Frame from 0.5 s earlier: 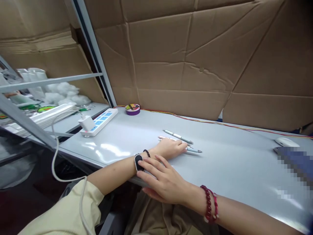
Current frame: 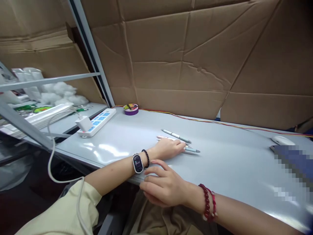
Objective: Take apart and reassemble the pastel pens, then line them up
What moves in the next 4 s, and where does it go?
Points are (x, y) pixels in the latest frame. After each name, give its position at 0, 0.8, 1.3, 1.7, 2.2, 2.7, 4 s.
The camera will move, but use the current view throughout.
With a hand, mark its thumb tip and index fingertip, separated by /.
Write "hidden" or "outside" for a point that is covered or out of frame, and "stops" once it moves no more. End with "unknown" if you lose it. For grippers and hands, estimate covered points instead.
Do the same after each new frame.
pastel blue pen: (189, 149) (189, 149) (187, 147) (185, 144) (188, 144) (186, 148) (188, 145)
left hand: (185, 150)/(181, 147) (184, 148)/(182, 146) (183, 146)/(184, 145) (180, 139)/(180, 142) (186, 145)/(181, 144) stops
right hand: (146, 189)/(144, 188) (206, 147)/(200, 141) (198, 149)/(204, 159) (195, 147)/(204, 160) (199, 146)/(201, 156) (198, 152)/(195, 151) (196, 145)/(200, 156)

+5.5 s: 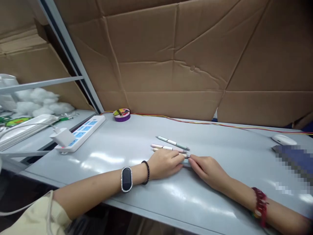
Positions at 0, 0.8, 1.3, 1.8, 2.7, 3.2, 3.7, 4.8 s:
pastel blue pen: (185, 161) (173, 159) (173, 163) (173, 164) (180, 155) (185, 155) (185, 157) (185, 161)
pastel cream pen: (166, 151) (166, 151) (171, 154) (172, 155) (180, 152) (187, 152) stops
pastel pink pen: (168, 148) (168, 148) (170, 149) (172, 149) (178, 148) (184, 149) stops
pastel gray-green pen: (173, 142) (173, 142) (174, 142) (175, 141) (179, 144) stops
left hand: (182, 164)/(181, 162) (165, 137)/(163, 126) (161, 132)/(160, 127) (170, 136)/(171, 131) (176, 156)/(176, 142) (177, 156)/(176, 154) (177, 154)/(177, 156) (180, 157)/(177, 166)
right hand: (190, 160)/(196, 170) (186, 165)/(185, 144) (186, 166)/(184, 147) (186, 166)/(184, 147) (194, 157)/(190, 148) (192, 155)/(190, 153) (194, 155)/(194, 161) (195, 159)/(193, 162)

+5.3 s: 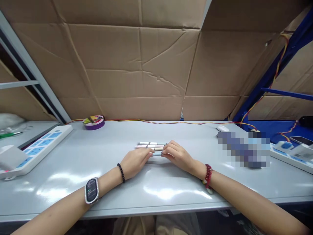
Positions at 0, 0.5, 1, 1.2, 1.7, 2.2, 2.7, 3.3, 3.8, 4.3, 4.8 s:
pastel blue pen: (155, 154) (153, 153) (153, 153) (153, 154) (153, 154) (148, 159) stops
small metal pen tip: hidden hidden hidden hidden (164, 151) (172, 140) (173, 145) hidden hidden hidden hidden
left hand: (152, 155)/(153, 155) (152, 155)/(152, 152) (152, 155)/(151, 155) (152, 156)/(151, 155) (152, 155)/(151, 156) (153, 158)/(151, 157) (149, 151)/(149, 151) (147, 151)/(145, 152) (148, 150)/(147, 149) (148, 150)/(147, 155) (150, 155)/(149, 154)
right hand: (164, 154)/(164, 156) (164, 153)/(164, 155) (165, 152)/(166, 154) (164, 154)/(164, 154) (165, 154)/(165, 153) (172, 142)/(171, 143) (176, 146)/(170, 139) (166, 153)/(164, 153) (167, 146)/(173, 155) (169, 148)/(174, 155) (167, 151)/(170, 151)

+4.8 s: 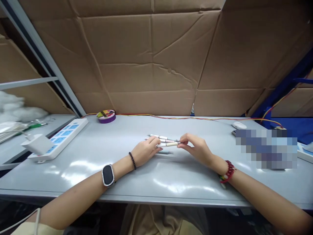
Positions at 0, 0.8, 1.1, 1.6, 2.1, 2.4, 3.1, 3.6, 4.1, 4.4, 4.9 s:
small metal pen tip: hidden hidden (178, 142) (181, 141) (189, 133) (191, 140) (191, 139) hidden hidden hidden hidden
left hand: (161, 148)/(160, 147) (159, 144)/(160, 140) (157, 143)/(161, 134) (159, 143)/(160, 143) (158, 142)/(158, 144) (159, 145)/(160, 145) (152, 137)/(154, 139) (153, 138)/(154, 140) (157, 140)/(157, 141) (156, 138)/(158, 142) (157, 140)/(156, 146)
right hand: (179, 145)/(181, 145) (179, 143)/(180, 142) (179, 143)/(179, 143) (182, 143)/(182, 143) (190, 134)/(189, 135) (195, 140)/(191, 141) (192, 135)/(187, 135) (177, 145)/(174, 144) (178, 140)/(179, 144) (179, 140)/(177, 141) (179, 141)/(177, 142)

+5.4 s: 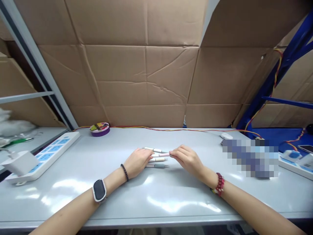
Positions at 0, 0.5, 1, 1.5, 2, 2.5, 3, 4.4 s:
left hand: (152, 155)/(153, 158) (152, 154)/(153, 159) (153, 156)/(153, 158) (152, 154)/(152, 158) (152, 156)/(152, 158) (154, 159)/(156, 157) (154, 163)/(166, 159) (152, 163)/(162, 157)

